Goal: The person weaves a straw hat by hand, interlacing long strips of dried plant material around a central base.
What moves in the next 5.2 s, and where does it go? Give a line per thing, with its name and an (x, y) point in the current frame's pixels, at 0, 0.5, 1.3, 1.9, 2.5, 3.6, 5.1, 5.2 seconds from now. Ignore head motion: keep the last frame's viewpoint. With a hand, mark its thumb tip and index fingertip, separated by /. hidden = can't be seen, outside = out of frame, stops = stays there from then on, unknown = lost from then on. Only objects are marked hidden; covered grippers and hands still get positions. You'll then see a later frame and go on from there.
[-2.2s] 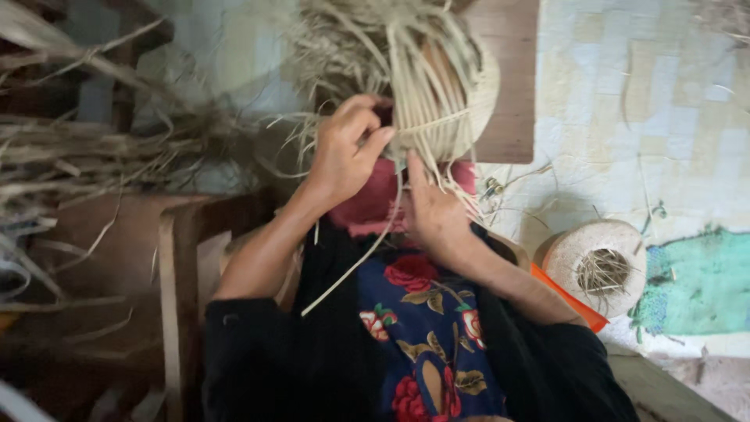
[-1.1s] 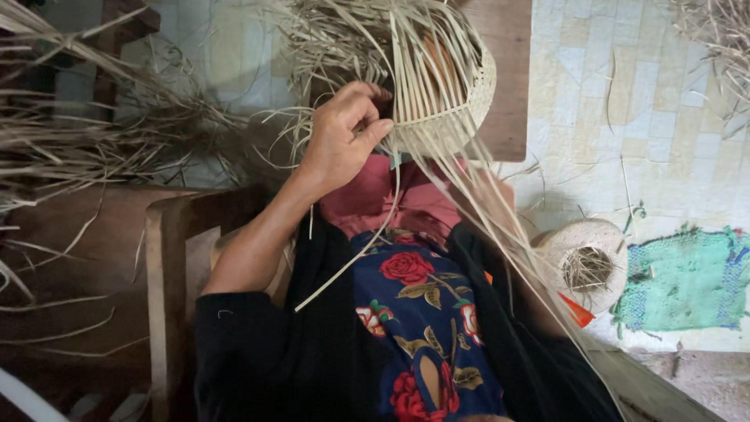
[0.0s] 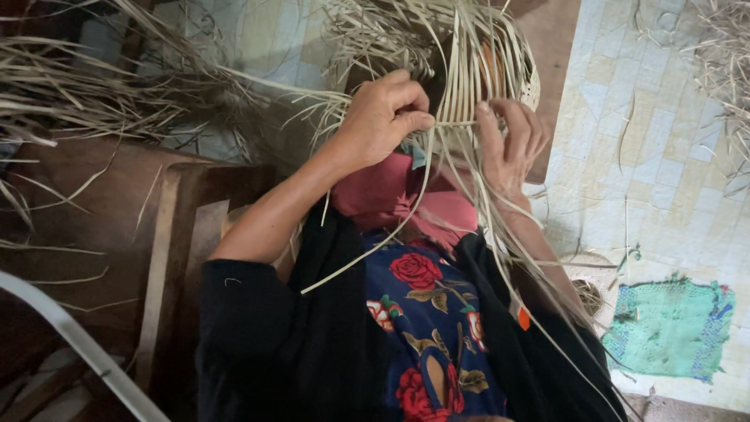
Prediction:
left hand: (435, 121)/(420, 119) (430, 120)/(424, 112) (431, 117)/(428, 100) (437, 119)/(430, 114) (440, 121)/(421, 110) (451, 135)/(417, 111) (444, 119)/(436, 90) (444, 123)/(433, 90)
right hand: (448, 141)/(483, 105) (443, 133)/(490, 106) (436, 121)/(443, 121) (433, 133)/(438, 124) (447, 136)/(447, 131) (443, 119)/(455, 113) (451, 137)/(458, 135) (455, 143)/(457, 131)

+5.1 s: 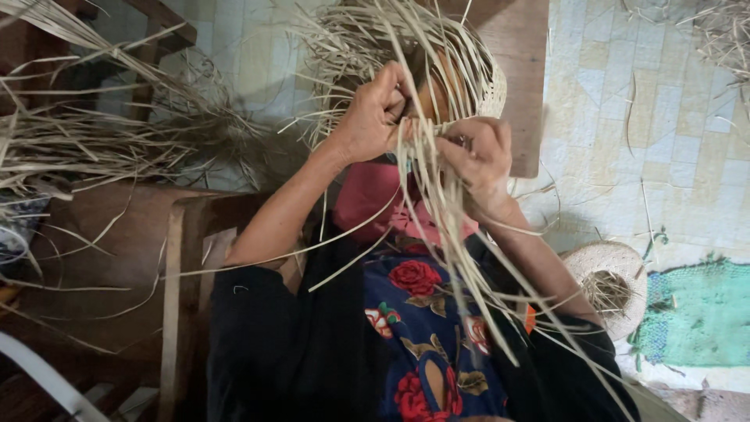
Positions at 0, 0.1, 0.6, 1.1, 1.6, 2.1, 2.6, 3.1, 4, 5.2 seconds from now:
left hand: (422, 123)/(409, 97) (423, 127)/(407, 97) (417, 127)/(442, 62) (432, 125)/(434, 82) (434, 121)/(425, 56) (419, 94)/(424, 47) (401, 126)/(456, 70) (439, 119)/(446, 78) (436, 126)/(448, 56) (474, 113)/(457, 89)
right hand: (432, 139)/(437, 137) (435, 144)/(435, 133) (443, 113)/(446, 97) (436, 154)/(437, 135) (437, 139)/(446, 129) (439, 122)/(444, 112) (440, 113)/(446, 104) (444, 134)/(450, 116) (453, 122)/(460, 109) (459, 115)/(471, 110)

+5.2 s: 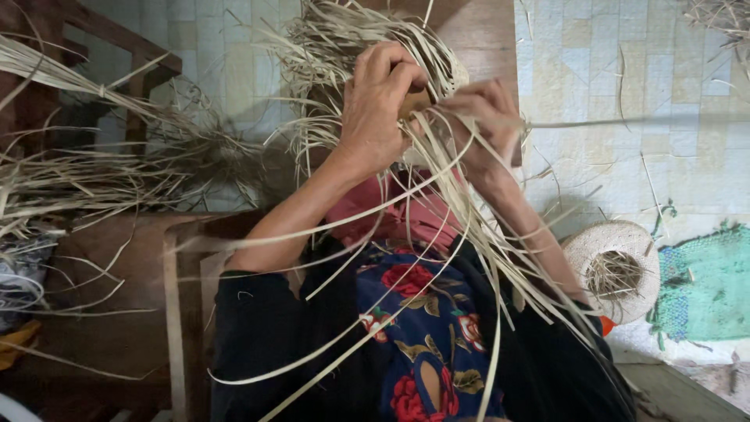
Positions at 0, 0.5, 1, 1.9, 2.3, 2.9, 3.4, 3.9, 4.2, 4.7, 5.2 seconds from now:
partly woven straw hat: (401, 87) (401, 89) (394, 87) (393, 91) (411, 109) (426, 108) (419, 110) (416, 105) stops
left hand: (443, 108)/(423, 86) (445, 110)/(422, 87) (409, 106)/(417, 81) (435, 103)/(431, 105) (428, 84)/(427, 81) (395, 33)/(379, 28) (325, 15)/(294, 2) (450, 159)/(457, 141) (448, 161)/(455, 143) (449, 150)/(450, 143) (465, 141)/(465, 133)
right hand: (432, 111)/(443, 104) (433, 114)/(437, 105) (428, 101)/(441, 101) (417, 168)/(424, 138) (385, 204)/(377, 182) (448, 238)/(437, 228) (547, 171)/(622, 160) (466, 147)/(460, 121) (457, 148)/(458, 125) (440, 167)/(441, 161) (464, 142)/(510, 98)

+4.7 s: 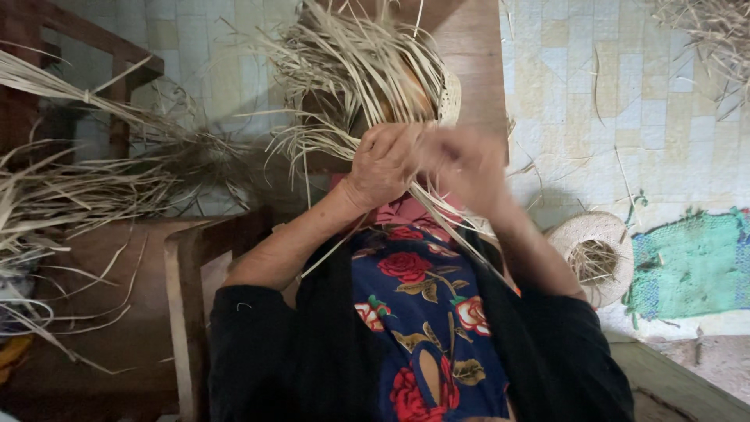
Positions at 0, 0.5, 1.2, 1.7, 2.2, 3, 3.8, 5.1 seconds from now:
left hand: (425, 141)/(426, 133) (441, 130)/(440, 123) (425, 113)/(426, 128) (290, 134)/(291, 146) (383, 139)/(366, 143) (370, 139)/(369, 132) (370, 141)/(355, 147) (369, 144)/(364, 143)
right hand: (417, 157)/(418, 151) (440, 132)/(483, 87) (431, 136)/(462, 94) (415, 139)/(431, 116) (421, 143)/(441, 112) (417, 143)/(452, 99) (375, 175)/(377, 166) (476, 198)/(462, 197)

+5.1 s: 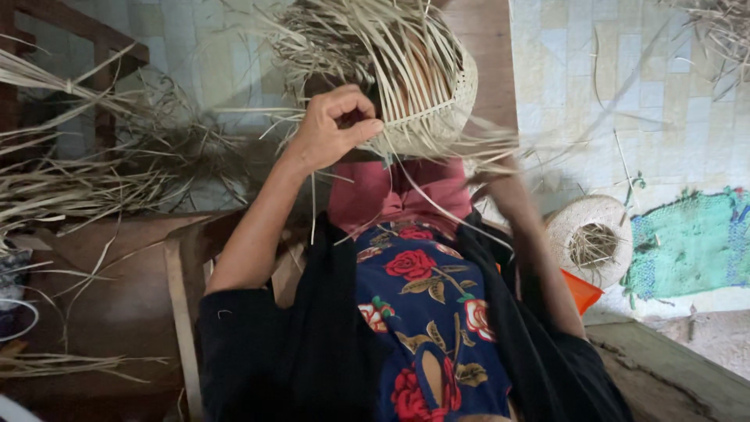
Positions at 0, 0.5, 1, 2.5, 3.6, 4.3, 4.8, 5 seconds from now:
partly woven straw hat: (405, 84) (394, 83) (394, 83) (390, 80) (385, 75) (377, 75) (373, 82) (379, 81)
left hand: (382, 125)/(375, 124) (372, 125)/(375, 104) (373, 123)/(373, 107) (380, 117)/(357, 58) (388, 111)/(341, 48) (384, 113)/(364, 76) (387, 119)/(366, 76) (389, 105)/(372, 78)
right hand: (485, 182)/(471, 181) (392, 135)/(395, 117) (371, 127)/(381, 114) (385, 141)/(388, 121) (386, 138)/(398, 127) (394, 71)/(405, 66) (404, 92)/(404, 94) (395, 104)/(399, 105)

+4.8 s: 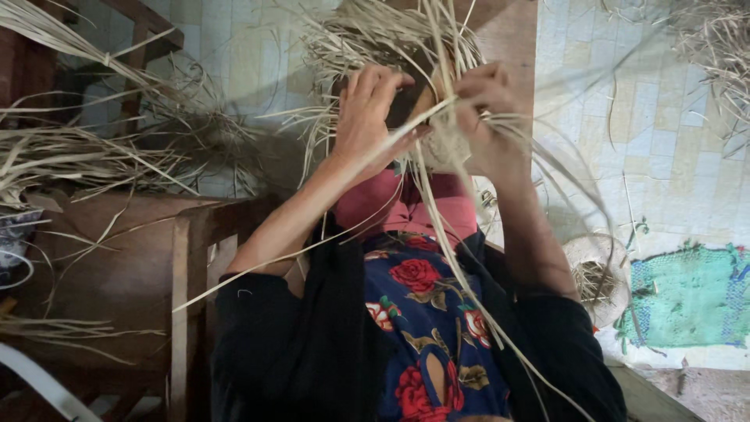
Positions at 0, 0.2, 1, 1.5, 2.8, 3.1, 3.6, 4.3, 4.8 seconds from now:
left hand: (429, 128)/(411, 85) (431, 115)/(417, 88) (431, 134)/(457, 61) (442, 131)/(449, 70) (433, 69)/(431, 55) (441, 101)/(438, 73) (443, 107)/(436, 49) (443, 97)/(447, 71) (439, 55)/(436, 40)
right hand: (449, 105)/(448, 107) (436, 115)/(441, 117) (445, 122)/(456, 95) (439, 117)/(450, 104) (445, 122)/(455, 125) (446, 134)/(454, 119) (448, 81)/(447, 76) (461, 129)/(462, 125) (461, 114)/(459, 103)

